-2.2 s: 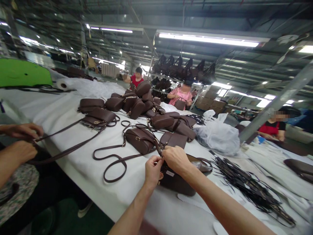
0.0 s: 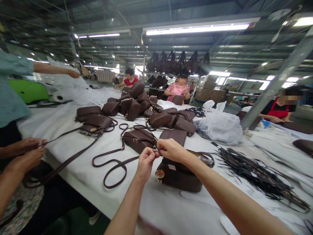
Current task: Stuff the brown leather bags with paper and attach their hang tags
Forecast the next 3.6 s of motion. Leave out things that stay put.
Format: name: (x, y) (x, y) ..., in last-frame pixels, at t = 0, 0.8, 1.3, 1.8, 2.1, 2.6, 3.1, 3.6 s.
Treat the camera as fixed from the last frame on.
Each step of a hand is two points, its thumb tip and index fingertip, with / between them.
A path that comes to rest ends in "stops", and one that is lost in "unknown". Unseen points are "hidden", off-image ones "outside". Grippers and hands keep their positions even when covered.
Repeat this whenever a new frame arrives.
brown leather bag with round gold charm: (181, 174) (184, 175) (182, 173) (183, 173) (183, 176) (191, 180) (187, 174) (191, 176)
black hang tag: hidden hidden (155, 152) (151, 153) (153, 154) (153, 157) (132, 171) (151, 176)
left hand: (155, 153)/(153, 155) (155, 156)/(154, 152) (153, 153)/(154, 150) (149, 152)/(150, 151) (146, 152)/(148, 149) (155, 155)/(157, 152) (136, 170)/(138, 165) (167, 131)/(169, 131)

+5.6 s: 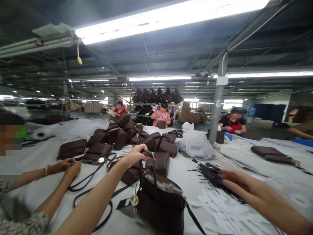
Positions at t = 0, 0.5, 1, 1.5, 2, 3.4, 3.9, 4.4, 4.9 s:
brown leather bag with round gold charm: (160, 206) (160, 202) (159, 197) (159, 198) (159, 197) (157, 199) (159, 205) (163, 199) (162, 198)
black hang tag: (124, 204) (122, 202) (125, 200) (125, 199) (122, 200) hidden (128, 196) (133, 193) (135, 192)
left hand: (149, 158)/(145, 154) (147, 178)/(148, 172) (149, 143)/(150, 150) (141, 143)/(142, 146) (149, 147)/(146, 153) (159, 148)/(155, 152) (161, 164)/(164, 154) (163, 166)/(163, 164) (161, 156)/(154, 155)
right hand: (219, 178)/(218, 174) (153, 146)/(162, 150) (157, 145)/(160, 152) (163, 161)/(170, 168) (160, 156)/(165, 161) (162, 154)/(163, 156) (161, 153)/(159, 143) (166, 154)/(163, 152) (206, 219)/(199, 216)

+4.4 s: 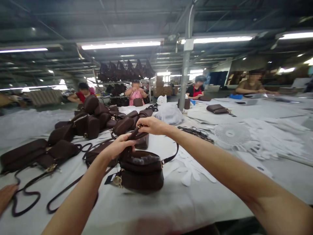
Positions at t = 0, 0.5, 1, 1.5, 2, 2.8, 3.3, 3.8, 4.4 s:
brown leather bag with round gold charm: (142, 172) (142, 170) (143, 170) (140, 174) (137, 178) (133, 168) (133, 162) (139, 175) (144, 177)
black hang tag: (111, 179) (113, 177) (112, 177) (109, 181) (105, 185) hidden hidden (102, 184) (108, 180)
white paper strip: hidden hidden (173, 161) (170, 163) (158, 170) (138, 155) (135, 153) (136, 137) (141, 143)
left hand: (138, 144)/(138, 141) (135, 135)/(129, 136) (135, 138)/(130, 138) (134, 138)/(129, 139) (130, 142)/(127, 141) (135, 151)/(135, 130) (132, 137)/(135, 140) (134, 138)/(137, 143) (137, 142)/(139, 144)
right hand: (139, 132)/(137, 130) (178, 169)/(174, 169) (177, 165)/(173, 166) (165, 155)/(166, 155) (146, 150)/(146, 155) (132, 139)/(130, 144) (133, 134)/(130, 140) (136, 149)/(139, 150) (140, 142)/(142, 147)

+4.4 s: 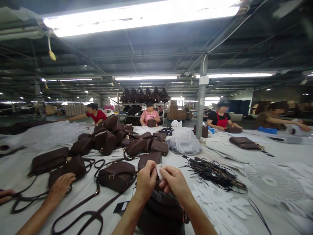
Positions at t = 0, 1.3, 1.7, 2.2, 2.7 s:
brown leather bag with round gold charm: (160, 215) (159, 217) (163, 217) (163, 223) (164, 218)
white paper strip: (159, 170) (160, 164) (163, 167) (160, 159) (165, 159)
left hand: (154, 168)/(156, 170) (161, 174)/(157, 169) (166, 181)/(164, 179) (160, 172)/(159, 177) (139, 181)/(142, 180)
right hand: (158, 169)/(159, 175) (160, 153)/(159, 155) (158, 154)/(158, 156) (156, 163)/(155, 156) (160, 167)/(164, 173)

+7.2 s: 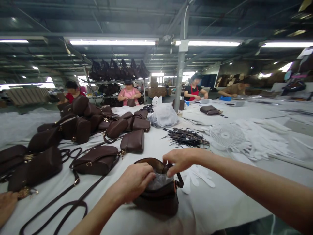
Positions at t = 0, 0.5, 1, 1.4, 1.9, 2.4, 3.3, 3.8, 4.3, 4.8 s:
brown leather bag with round gold charm: (157, 191) (157, 188) (155, 184) (155, 185) (154, 184) (155, 183) (157, 185) (156, 187) (159, 192) (166, 188)
black hang tag: hidden hidden (119, 197) hidden hidden hidden (125, 202) (123, 203) (122, 200) hidden
left hand: (152, 174)/(151, 181) (144, 166)/(148, 166) (145, 176)/(145, 174) (138, 162)/(141, 163) (130, 159)/(135, 158) (133, 161)/(136, 153) (167, 181)/(171, 181) (173, 181)/(174, 184) (162, 169)/(160, 173) (155, 168)/(152, 175)
right hand: (170, 175)/(167, 167) (152, 174)/(140, 160) (164, 166)/(151, 159) (161, 171)/(149, 160) (156, 169)/(151, 159) (165, 157)/(159, 153) (179, 179)/(176, 171) (178, 187)/(175, 170) (167, 186)/(168, 184) (177, 181)/(178, 182)

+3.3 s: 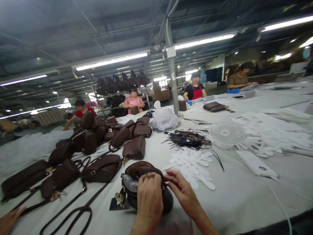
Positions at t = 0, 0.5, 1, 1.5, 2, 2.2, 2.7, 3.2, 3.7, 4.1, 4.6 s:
brown leather bag with round gold charm: (147, 188) (147, 190) (150, 195) (155, 191) (164, 189) (165, 190) (161, 189) (161, 187) stops
black hang tag: (116, 204) (116, 205) (115, 203) hidden hidden hidden hidden (124, 208) (133, 211) (132, 209) hidden
left hand: (157, 184)/(161, 184) (163, 183)/(164, 187) (151, 173)/(150, 177) (145, 172)/(142, 179) (160, 176)/(162, 180) (162, 186)/(165, 182) (160, 194)/(162, 185) (162, 189)/(165, 186) (158, 170)/(159, 165) (153, 169)/(154, 171) (149, 171)/(155, 173)
right hand: (167, 181)/(166, 174) (168, 190)/(167, 173) (158, 189)/(160, 187) (166, 183)/(169, 184) (185, 167)/(180, 158) (174, 178)/(173, 170) (173, 174)/(166, 173) (168, 166)/(165, 168) (171, 166)/(166, 170) (170, 166)/(167, 171) (166, 163)/(165, 169)

